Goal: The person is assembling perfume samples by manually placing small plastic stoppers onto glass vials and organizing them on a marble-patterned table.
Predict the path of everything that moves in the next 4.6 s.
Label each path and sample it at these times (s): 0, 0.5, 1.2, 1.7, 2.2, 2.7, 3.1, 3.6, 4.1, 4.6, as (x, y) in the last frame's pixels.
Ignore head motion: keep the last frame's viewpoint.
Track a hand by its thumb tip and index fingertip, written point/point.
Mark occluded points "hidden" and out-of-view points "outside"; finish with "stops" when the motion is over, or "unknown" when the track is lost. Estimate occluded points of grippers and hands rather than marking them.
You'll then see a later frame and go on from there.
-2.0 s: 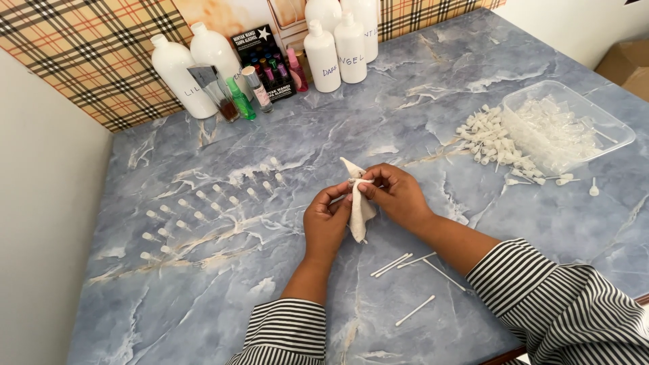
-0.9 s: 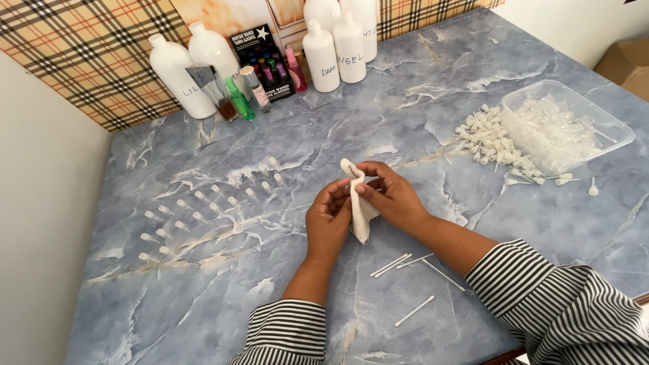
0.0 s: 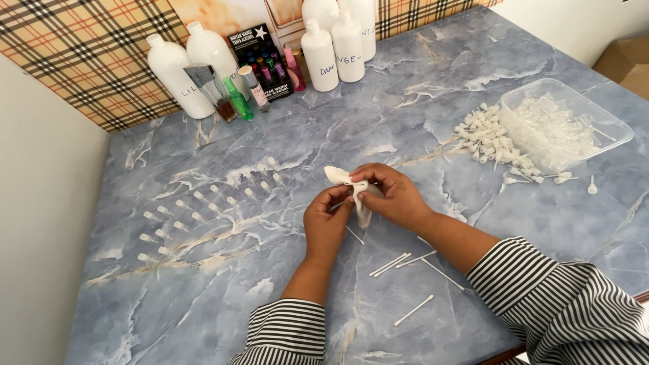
cream cloth: (359, 197) (362, 202) (356, 202) (358, 200) (361, 197) (347, 198) (345, 196) (366, 212) stops
small clear glass vial: hidden hidden (342, 190) (344, 190) (348, 190) (322, 191) (323, 191) (326, 190) (322, 189) (331, 192)
white cotton swab: (353, 233) (353, 233) (353, 233) (353, 233) (353, 233) (353, 233) (353, 233) (345, 230) (347, 195) (364, 175)
left hand: (355, 197)/(349, 187) (358, 199)/(354, 186) (346, 193)/(343, 184) (349, 193)/(346, 184) (354, 194)/(350, 182) (327, 188)/(322, 179) (330, 189)/(324, 181) (334, 188)/(328, 182) (326, 189)/(322, 182) (339, 189)/(333, 181)
right hand: (358, 194)/(355, 179) (359, 188)/(359, 174) (353, 193)/(354, 172) (355, 192)/(357, 173) (361, 186)/(360, 169) (364, 215)/(349, 204) (351, 227)/(346, 207) (349, 236)/(356, 228) (357, 197)/(360, 202) (365, 177)/(364, 174)

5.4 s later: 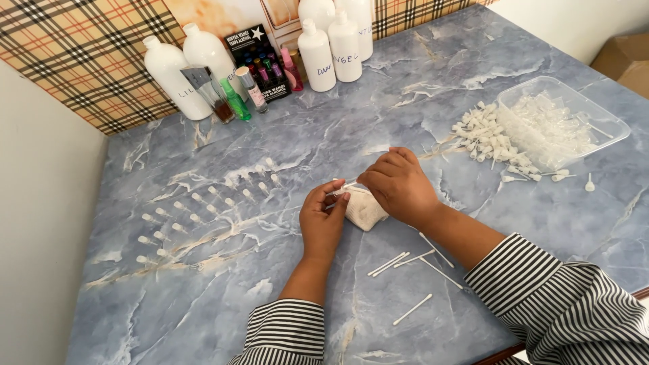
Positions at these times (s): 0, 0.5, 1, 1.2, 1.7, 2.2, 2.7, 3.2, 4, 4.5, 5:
small clear glass vial: (338, 193) (346, 194) (348, 194) (349, 193) (349, 193) (349, 192) (334, 191) (334, 187) (350, 187) (354, 188) (356, 187)
white cotton swab: (354, 184) (354, 187) (356, 187) (356, 188) (357, 187) (356, 186) (356, 183) (352, 206) (365, 212) stops
right hand: (364, 178)/(364, 182) (360, 182)/(360, 181) (359, 188)/(360, 185) (358, 190)/(361, 182) (360, 191)/(358, 181) (359, 193)/(357, 182) (364, 185)/(362, 178) (363, 202)/(359, 202) (362, 198)/(353, 178) (356, 195)/(354, 183) (362, 192)/(361, 182)

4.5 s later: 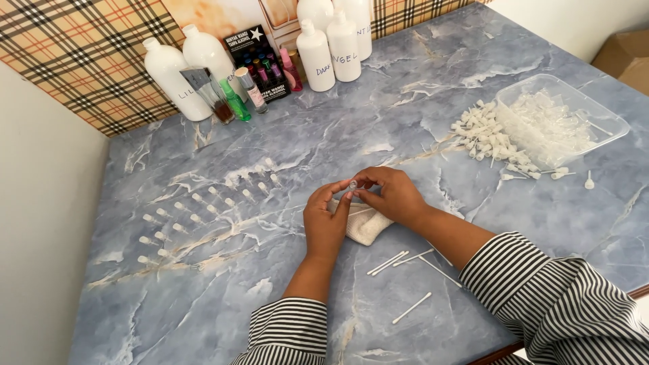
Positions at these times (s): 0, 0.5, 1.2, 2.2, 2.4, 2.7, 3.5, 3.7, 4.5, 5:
white plastic stopper with stem: hidden hidden hidden hidden hidden hidden hidden hidden (459, 133) (404, 140)
left hand: (350, 193)/(349, 181) (349, 201)/(349, 176) (358, 205)/(351, 178) (345, 192)/(341, 171) (350, 192)/(346, 170) (393, 171)/(398, 153) (477, 146)/(473, 139) (476, 146)/(471, 141) (467, 136)/(468, 126) (410, 149)/(404, 135)
right hand: (356, 194)/(353, 182) (361, 191)/(361, 181) (362, 191)/(362, 182) (387, 160)/(379, 148) (425, 130)/(418, 118) (486, 134)/(483, 126) (483, 146)/(479, 141) (479, 147)/(477, 145) (473, 130)/(469, 126) (410, 143)/(406, 128)

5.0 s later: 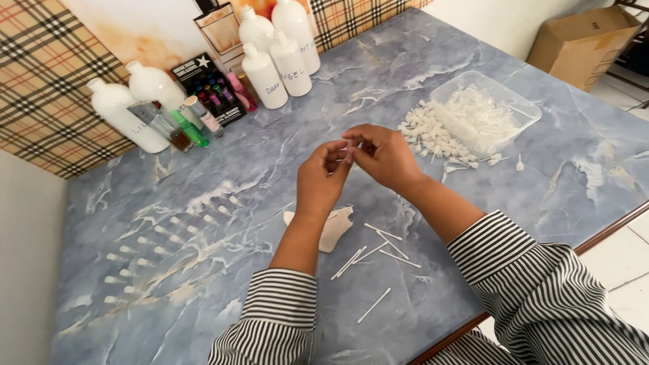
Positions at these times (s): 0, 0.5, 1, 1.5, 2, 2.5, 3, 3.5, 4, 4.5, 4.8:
cream cloth: (333, 229) (333, 229) (333, 229) (333, 229) (333, 229) (333, 229) (333, 229) (333, 229) (333, 229) (305, 232) (310, 217)
white cotton swab: (321, 220) (321, 220) (321, 220) (321, 220) (318, 224) (311, 204) (310, 202) (310, 201) (327, 207) hidden hidden
white plastic stopper with stem: (346, 149) (316, 198) (317, 198) (301, 204) (292, 198) (292, 202) (294, 201) (292, 201) (284, 201) (268, 203) (279, 199)
left hand: (351, 158)/(345, 145) (316, 208)/(311, 195) (317, 209)/(313, 200) (306, 205)/(300, 194) (294, 202)/(292, 193) (296, 202)/(294, 199) (298, 203)/(296, 198) (298, 203)/(294, 197) (289, 202)/(286, 197) (271, 205)/(267, 197) (279, 205)/(275, 194)
right hand: (353, 151)/(346, 138) (321, 199)/(316, 195) (322, 198)/(317, 192) (325, 200)/(319, 192) (329, 220)/(328, 218) (322, 203)/(322, 202) (323, 201)/(321, 200) (324, 199)/(322, 199) (337, 206)/(338, 203) (323, 244)/(319, 233) (318, 217)/(318, 212)

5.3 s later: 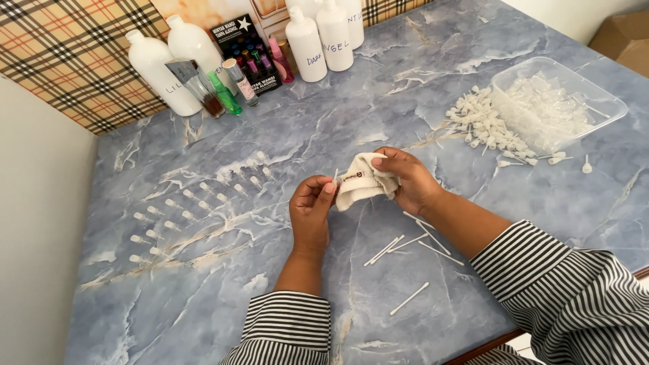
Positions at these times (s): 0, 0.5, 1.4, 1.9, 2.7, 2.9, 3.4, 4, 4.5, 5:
cream cloth: (365, 179) (360, 183) (363, 177) (362, 177) (364, 176) (363, 172) (348, 211) (370, 214) stops
white plastic stopper with stem: (335, 178) (349, 187) (352, 185) (352, 186) (353, 186) (341, 182) (315, 174) (349, 181) (364, 160) (350, 168)
left hand: (330, 183)/(328, 178) (351, 189)/(343, 187) (355, 189)/(348, 188) (355, 189)/(348, 187) (361, 191)/(346, 193) (345, 183)/(332, 180) (316, 177)/(312, 165) (355, 188)/(348, 179) (361, 196)/(336, 159) (365, 197)/(338, 160)
right hand: (375, 161)/(371, 164) (359, 184)/(362, 176) (355, 181)/(366, 158) (356, 181)/(365, 158) (357, 179)/(366, 158) (360, 173)/(369, 155) (349, 238)/(346, 219) (355, 181)/(353, 174) (364, 162)/(362, 152) (356, 168)/(352, 162)

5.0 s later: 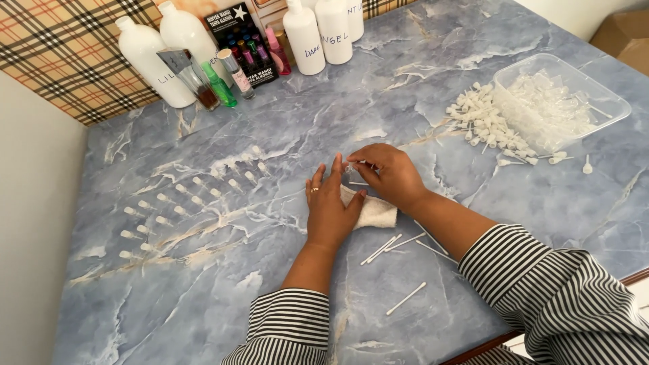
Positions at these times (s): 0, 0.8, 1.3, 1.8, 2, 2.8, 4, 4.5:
left hand: (364, 194)/(337, 155) (364, 194)/(338, 157) (363, 195)/(338, 158) (346, 177)/(346, 164) (346, 178)/(344, 167) stops

